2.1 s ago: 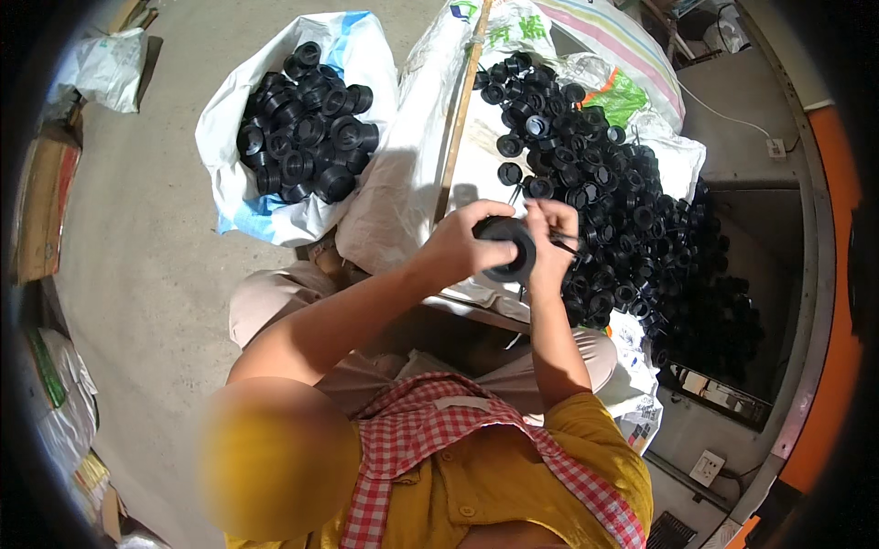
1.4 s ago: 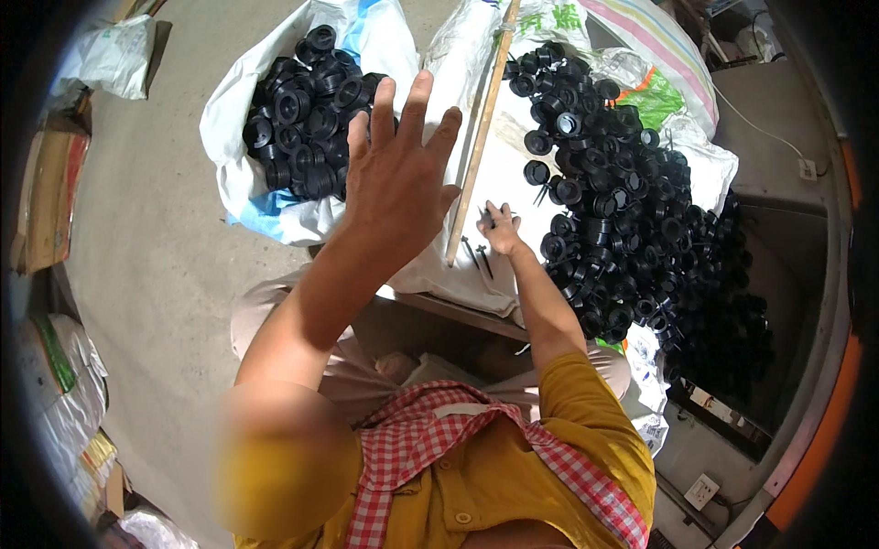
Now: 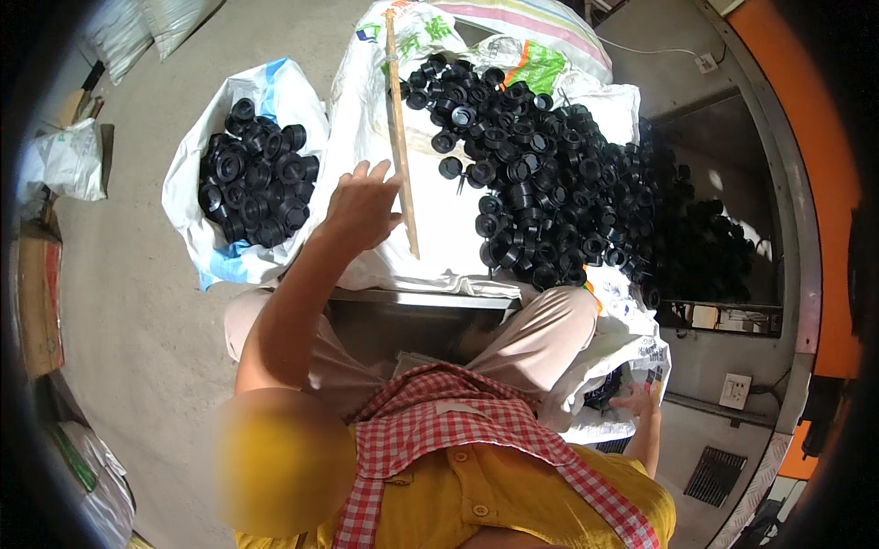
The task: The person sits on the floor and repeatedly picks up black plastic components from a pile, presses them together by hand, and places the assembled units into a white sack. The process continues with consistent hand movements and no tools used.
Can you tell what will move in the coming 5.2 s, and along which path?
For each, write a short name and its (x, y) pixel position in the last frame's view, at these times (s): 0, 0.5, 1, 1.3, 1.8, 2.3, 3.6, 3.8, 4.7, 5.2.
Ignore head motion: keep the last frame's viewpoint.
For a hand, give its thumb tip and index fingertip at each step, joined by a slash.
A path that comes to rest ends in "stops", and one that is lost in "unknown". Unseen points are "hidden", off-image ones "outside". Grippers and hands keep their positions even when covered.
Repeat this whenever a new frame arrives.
black plastic threaded cap: hidden hidden hidden hidden hidden hidden (392, 199) (401, 167) (448, 272) (432, 220)
black plastic threaded cap: hidden hidden hidden hidden hidden hidden (446, 214) (475, 219) (489, 326) hidden
left hand: (392, 218)/(396, 179) (412, 252)/(418, 208) (399, 246)/(402, 208) (409, 237)/(405, 196) (405, 241)/(410, 202) (403, 250)/(409, 208) (384, 223)/(384, 189) (411, 214)/(405, 166) (435, 258)/(453, 245) (430, 219)/(446, 187)
right hand: (621, 396)/(635, 385) (568, 188)/(573, 182) (426, 71)/(440, 60) (417, 85)/(431, 68) (430, 210)/(428, 200) (505, 88)/(527, 81) (444, 211)/(445, 206) (477, 203)/(476, 200) (475, 307)/(478, 312) (461, 185)/(459, 161)

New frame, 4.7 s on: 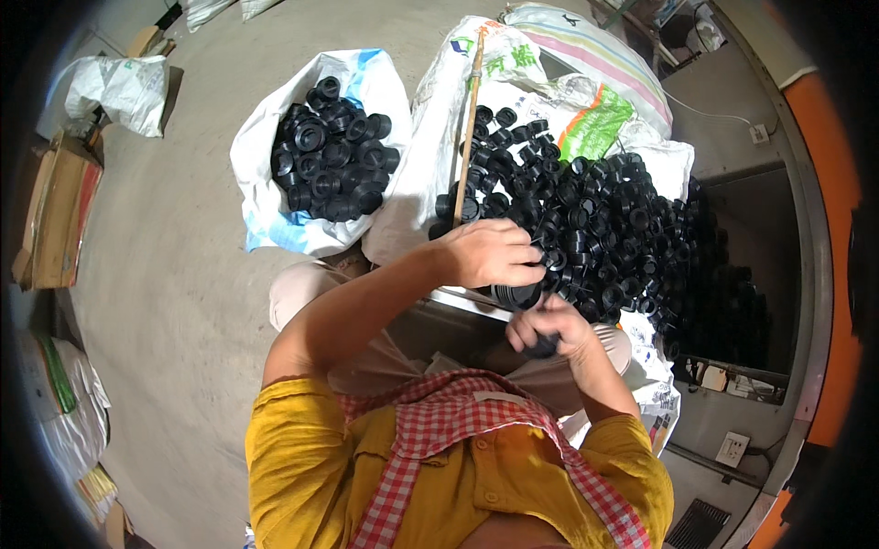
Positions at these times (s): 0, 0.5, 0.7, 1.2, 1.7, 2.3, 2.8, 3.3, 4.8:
black plastic threaded cap: (516, 285) (510, 235) hidden hidden hidden hidden hidden hidden hidden
black plastic threaded cap: hidden hidden hidden hidden (510, 250) (497, 211) hidden hidden hidden
black plastic threaded cap: hidden hidden hidden hidden (552, 244) (565, 287) hidden hidden hidden
left hand: (508, 269)/(527, 262) (510, 233)/(529, 209) (456, 180)/(468, 159) (497, 228)/(495, 191) (514, 247)/(520, 235) (508, 228)/(522, 207) (477, 199)/(495, 171) (468, 216)/(486, 176) (518, 209)/(533, 215)
right hand: (534, 321)/(534, 327) (539, 210)/(542, 188) (558, 218)/(562, 196) (536, 255)/(531, 253) (545, 264)/(562, 236) (595, 267)/(568, 260) (555, 220)/(560, 199) (519, 267)/(512, 253) (597, 245)/(568, 256)

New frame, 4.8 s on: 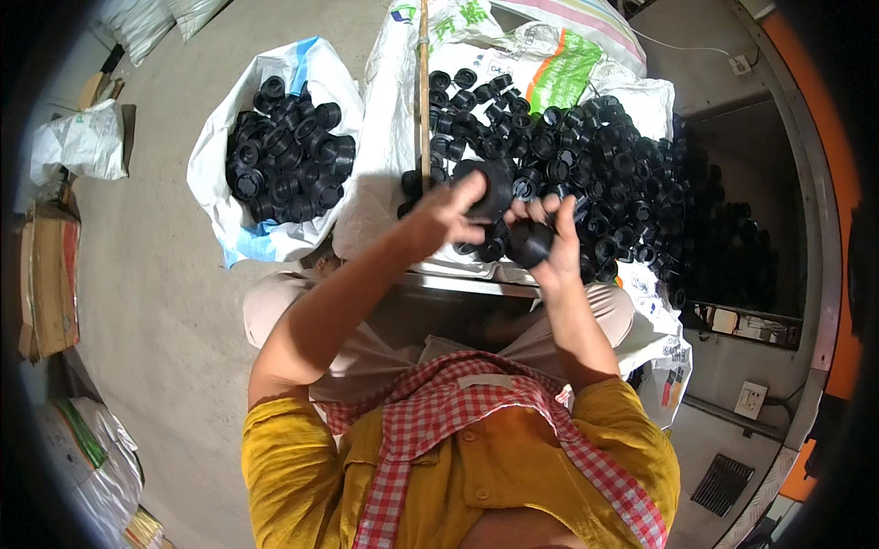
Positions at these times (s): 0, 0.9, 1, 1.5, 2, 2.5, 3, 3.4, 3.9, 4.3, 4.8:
black plastic threaded cap: (481, 189) (322, 119) hidden hidden hidden hidden hidden hidden hidden hidden hidden
black plastic threaded cap: hidden (447, 211) (447, 211) (477, 193) (472, 199) (426, 141) (465, 178) (339, 127) hidden hidden hidden
black plastic threaded cap: hidden hidden hidden (521, 209) (512, 217) (503, 282) (465, 219) hidden hidden hidden hidden
black plastic threaded cap: hidden hidden hidden hidden hidden hidden hidden hidden hidden (469, 164) (484, 275)
black plastic threaded cap: hidden hidden hidden hidden hidden hidden hidden hidden (469, 220) (484, 246) (511, 296)
bunch of thin black plastic sprues: hidden (505, 179) (510, 182) (534, 200) (518, 210) (554, 240) (523, 201) (507, 192) (492, 213) (535, 243) (546, 266)
left hand: (476, 176)/(497, 179) (381, 164)/(379, 119) (364, 145)/(352, 91) (460, 214)/(461, 160) (472, 205)/(485, 180) (437, 161)/(433, 131) (461, 189)/(468, 174) (328, 141)/(325, 109) (427, 201)/(417, 164) (493, 226)/(489, 216) (495, 303)/(497, 281)
right hand: (574, 201)/(542, 219) (505, 190)/(495, 175) (507, 217)/(490, 202) (526, 208)/(516, 188) (495, 221)/(500, 208) (545, 257)/(535, 259) (487, 176)/(495, 159) (495, 194)/(497, 191) (469, 216)/(476, 220) (496, 244)/(503, 225) (513, 289)/(502, 276)

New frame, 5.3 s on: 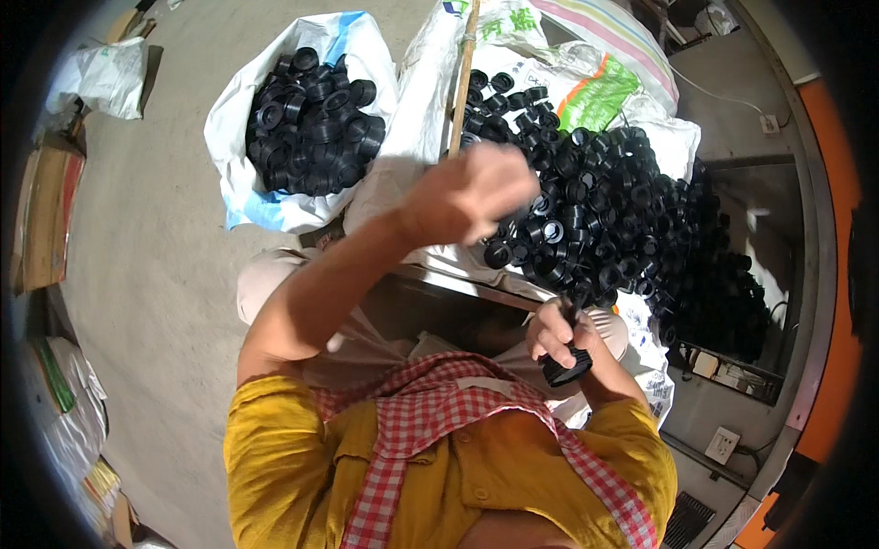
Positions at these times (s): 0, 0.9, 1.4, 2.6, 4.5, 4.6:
black plastic threaded cap: hidden hidden (482, 170) (497, 262) hidden hidden
bunch of thin black plastic sprues: (569, 310) (490, 197) (493, 199) (535, 268) (551, 244) (549, 248)
left hand: (505, 207)/(528, 180) (429, 149)/(428, 91) (487, 182)/(474, 153) (488, 261)/(507, 248) (493, 226)/(502, 206) (491, 228)/(502, 208)
right hand: (586, 317)/(562, 317) (485, 200)/(497, 196) (490, 203)/(496, 197) (512, 286)/(519, 281) (520, 245)/(530, 226) (528, 241)/(540, 222)

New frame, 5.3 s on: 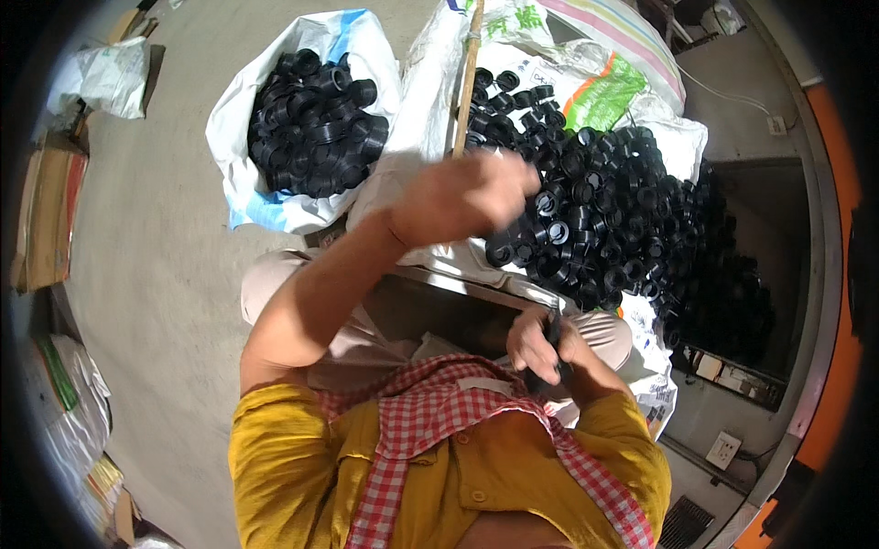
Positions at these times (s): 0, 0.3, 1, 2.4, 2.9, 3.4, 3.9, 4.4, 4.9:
black plastic threaded cap: hidden hidden hidden (498, 201) (353, 87) hidden hidden hidden hidden
black plastic threaded cap: hidden hidden hidden hidden hidden hidden (496, 221) (492, 259) (506, 269)
black plastic threaded cap: hidden hidden hidden hidden hidden hidden (524, 273) (522, 278) (514, 326)
bunch of thin black plastic sprues: (554, 327) hidden hidden (552, 199) (512, 179) (484, 212) (538, 250) (550, 262) (532, 280)
left hand: (509, 216)/(510, 206) (513, 218)/(529, 196) (389, 122)/(384, 56) (499, 202)/(509, 185) (379, 116)/(385, 100) (436, 170)/(440, 119) (492, 243)/(499, 201) (492, 260)/(497, 249) (498, 272)/(506, 263)
right hand: (574, 349)/(549, 353) (554, 187)/(550, 195) (493, 243)/(501, 235) (524, 170)/(523, 170) (500, 176)/(506, 180) (475, 222)/(482, 220) (522, 243)/(515, 240) (518, 270)/(546, 219) (511, 302)/(503, 281)

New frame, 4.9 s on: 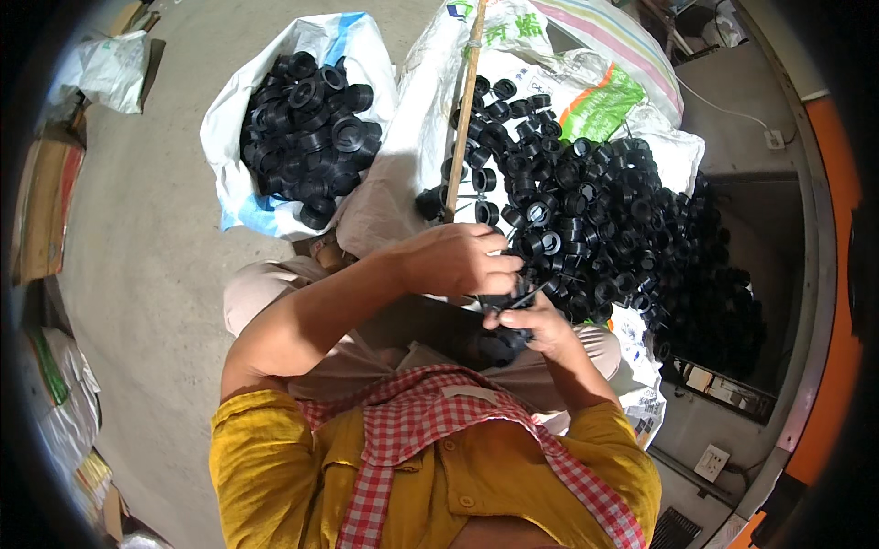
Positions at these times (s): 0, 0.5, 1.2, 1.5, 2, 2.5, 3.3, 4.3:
black plastic threaded cap: (497, 285) (497, 224) (450, 164) (422, 154) hidden hidden hidden hidden
black plastic threaded cap: (503, 342) (531, 270) hidden hidden hidden hidden hidden hidden
black plastic threaded cap: hidden hidden hidden hidden (494, 183) (473, 200) (494, 268) (429, 135)
black plastic threaded cap: hidden hidden hidden hidden hidden (519, 260) (514, 290) (538, 339)
bunch of thin black plastic sprues: (523, 296) (557, 253) (491, 168) (508, 179) (516, 216) (552, 256) (525, 282) (563, 292)
left hand: (489, 288)/(498, 279) (493, 247)/(507, 222) (434, 195)/(457, 162) (421, 182)/(443, 146) (419, 157)/(418, 97) (472, 202)/(473, 187) (488, 264)/(492, 261) (431, 140)/(437, 118)
right hand: (501, 318)/(494, 296) (570, 245)/(556, 240) (463, 158)/(467, 153) (490, 172)/(493, 172) (505, 214)/(515, 215) (515, 247)/(538, 237) (507, 290)/(516, 276) (556, 306)/(551, 299)

